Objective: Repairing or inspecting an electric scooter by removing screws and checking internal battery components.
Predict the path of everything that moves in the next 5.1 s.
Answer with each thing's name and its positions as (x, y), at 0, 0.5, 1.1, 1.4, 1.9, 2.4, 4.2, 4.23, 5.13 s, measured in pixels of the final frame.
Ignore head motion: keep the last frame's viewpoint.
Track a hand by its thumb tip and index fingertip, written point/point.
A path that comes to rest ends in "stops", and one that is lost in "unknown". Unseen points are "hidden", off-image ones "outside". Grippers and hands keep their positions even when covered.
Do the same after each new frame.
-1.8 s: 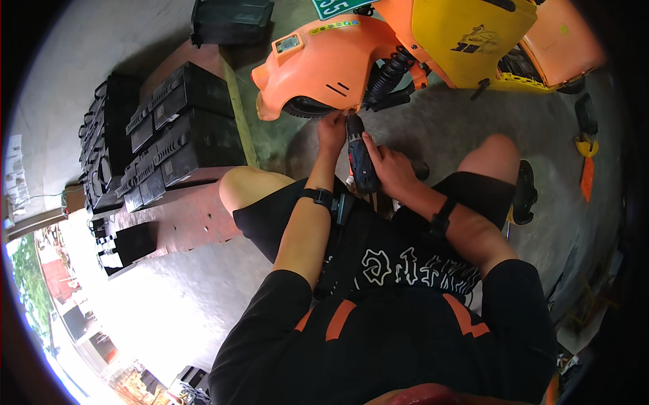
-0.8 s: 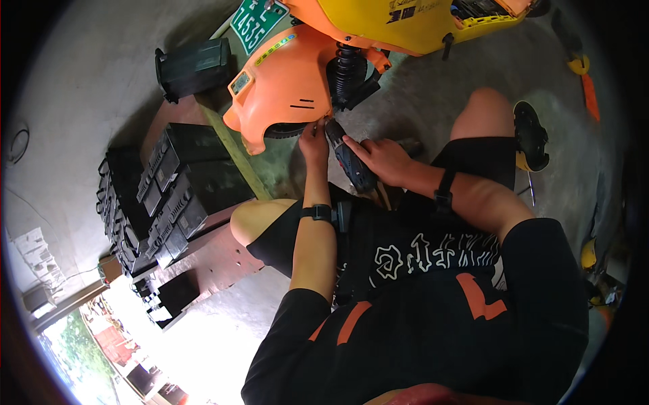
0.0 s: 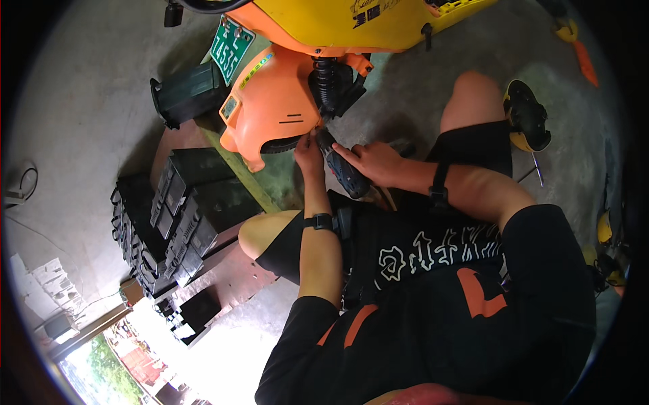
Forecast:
cordless drill: (345, 170) (344, 169) (344, 166) (346, 169) (346, 168) (356, 164) (410, 102) (412, 101) (412, 97)
left hand: (313, 130)/(314, 129) (309, 134)/(317, 134) (306, 127)/(315, 125) (310, 131)/(315, 126) (311, 130)/(316, 128) (314, 127)/(320, 128) (322, 128)/(327, 129) (322, 128)/(326, 128) (337, 123)/(331, 123)
right hand: (366, 170)/(338, 144) (366, 174)/(336, 144) (359, 158)/(330, 144) (361, 163)/(331, 150) (361, 163)/(332, 146) (371, 173)/(344, 140) (416, 93)/(404, 92) (418, 93)/(405, 92) (423, 83)/(412, 83)

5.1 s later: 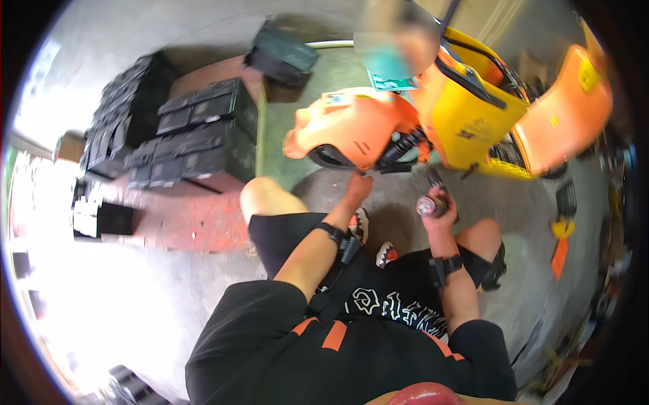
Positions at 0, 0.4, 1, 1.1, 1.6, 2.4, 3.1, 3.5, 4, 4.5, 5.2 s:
cordless drill: (434, 196) (426, 192) (401, 228) (405, 230) (449, 260) (545, 271) (460, 256) (524, 196) (482, 55) (479, 67) (479, 47)
small dark bolts: hidden (398, 178) (404, 186) (400, 191) (387, 208) hidden hidden hidden hidden hidden hidden
left hand: (366, 176)/(360, 172) (390, 166)/(395, 166) (407, 179)/(409, 185) (414, 190)/(407, 204) (387, 205)/(379, 224) (179, 160)/(174, 178) outside outside/(408, 6) outside/(310, 3) outside unknown
right hand: (447, 193)/(441, 188) (441, 190)/(435, 186) (409, 207)/(403, 210) (412, 210)/(404, 212) (454, 238)/(446, 243) (524, 263)/(517, 271) (450, 241)/(451, 247) (517, 162)/(509, 187) (462, 42)/(509, 73) (458, 47)/(483, 87) (462, 27)/(491, 73)

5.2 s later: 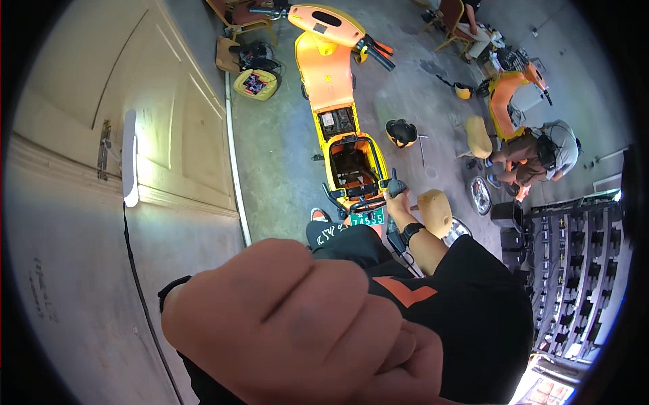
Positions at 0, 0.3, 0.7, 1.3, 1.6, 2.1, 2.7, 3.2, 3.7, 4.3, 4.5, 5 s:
cordless drill: (396, 189) (397, 194) (396, 202) (396, 202) (399, 204) (397, 199) (395, 197) (398, 196) (398, 202) stops
left hand: (355, 324)/(357, 332) (361, 217)/(353, 202) (426, 124)/(412, 112) (282, 139)/(278, 142) (325, 142)/(324, 144) (376, 152)/(375, 148) (425, 182)/(416, 186) (410, 182)/(413, 192) (410, 174)/(422, 184) (242, 168)/(244, 168) (247, 174)/(248, 174) (280, 144)/(277, 147)
right hand: (385, 193)/(409, 190) (385, 197)/(409, 196) (384, 204)/(402, 200) (382, 201)/(407, 205) (389, 202)/(412, 210) (386, 199)/(407, 205) (385, 197)/(407, 205) (388, 194)/(410, 200) (390, 201)/(409, 209) stops

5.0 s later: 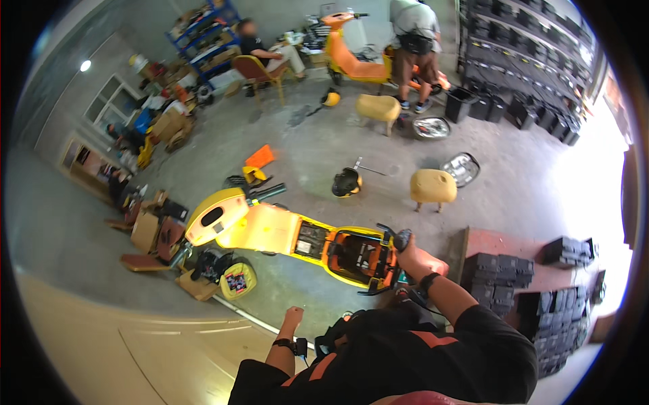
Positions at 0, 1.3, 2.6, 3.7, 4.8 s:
cordless drill: (403, 241) (401, 237) (399, 253) (435, 301) (434, 303)
left hand: (302, 308)/(302, 310) (365, 278)/(365, 275) (353, 268)/(356, 267) (348, 263)/(351, 260) (349, 265)/(351, 263)
right hand: (396, 250)/(414, 233) (407, 254)/(432, 236) (400, 247)/(424, 235) (436, 305)/(449, 297) (434, 309)/(444, 301)

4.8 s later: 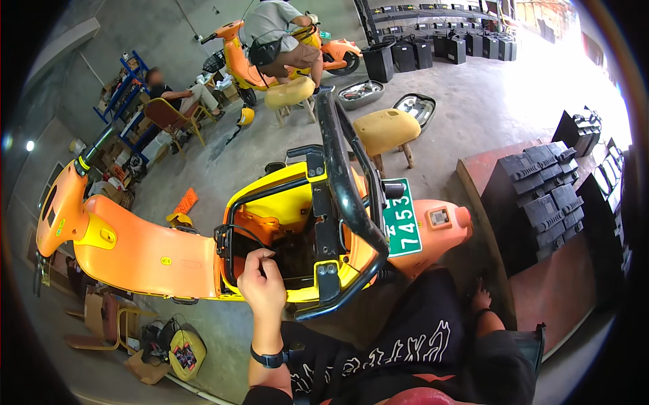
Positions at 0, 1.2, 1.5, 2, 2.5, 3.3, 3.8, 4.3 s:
cordless drill: (474, 287) (472, 305) stops
right hand: (475, 297)/(483, 277) (362, 287)/(365, 277) (354, 279)/(354, 276) (353, 285)/(355, 283) (353, 282)/(356, 281) (356, 282)/(354, 278) (356, 282)/(358, 280) (355, 278)/(354, 274)

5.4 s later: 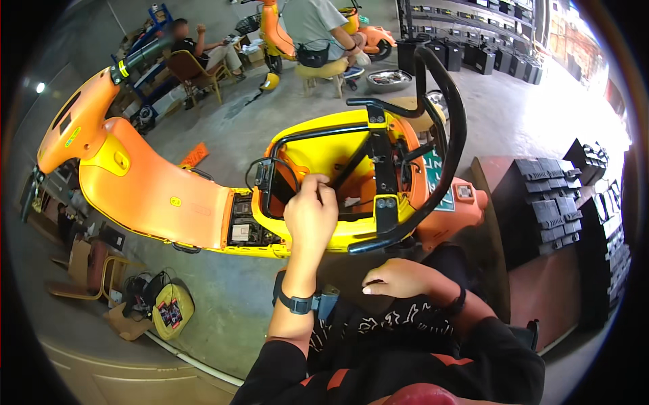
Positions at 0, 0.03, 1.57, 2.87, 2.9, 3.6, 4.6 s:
small dark bolts: (327, 183) (319, 183) (358, 282) (361, 262) stops
left hand: (318, 186)/(318, 182) (315, 186)/(314, 182) (347, 270)/(362, 268) (358, 249)/(358, 253) stops
right hand: (366, 286)/(367, 281) (365, 288)/(364, 283) (355, 287)/(354, 278) (366, 249)/(372, 243) (366, 248)/(372, 242) (364, 252)/(364, 249) (364, 252)/(368, 244)

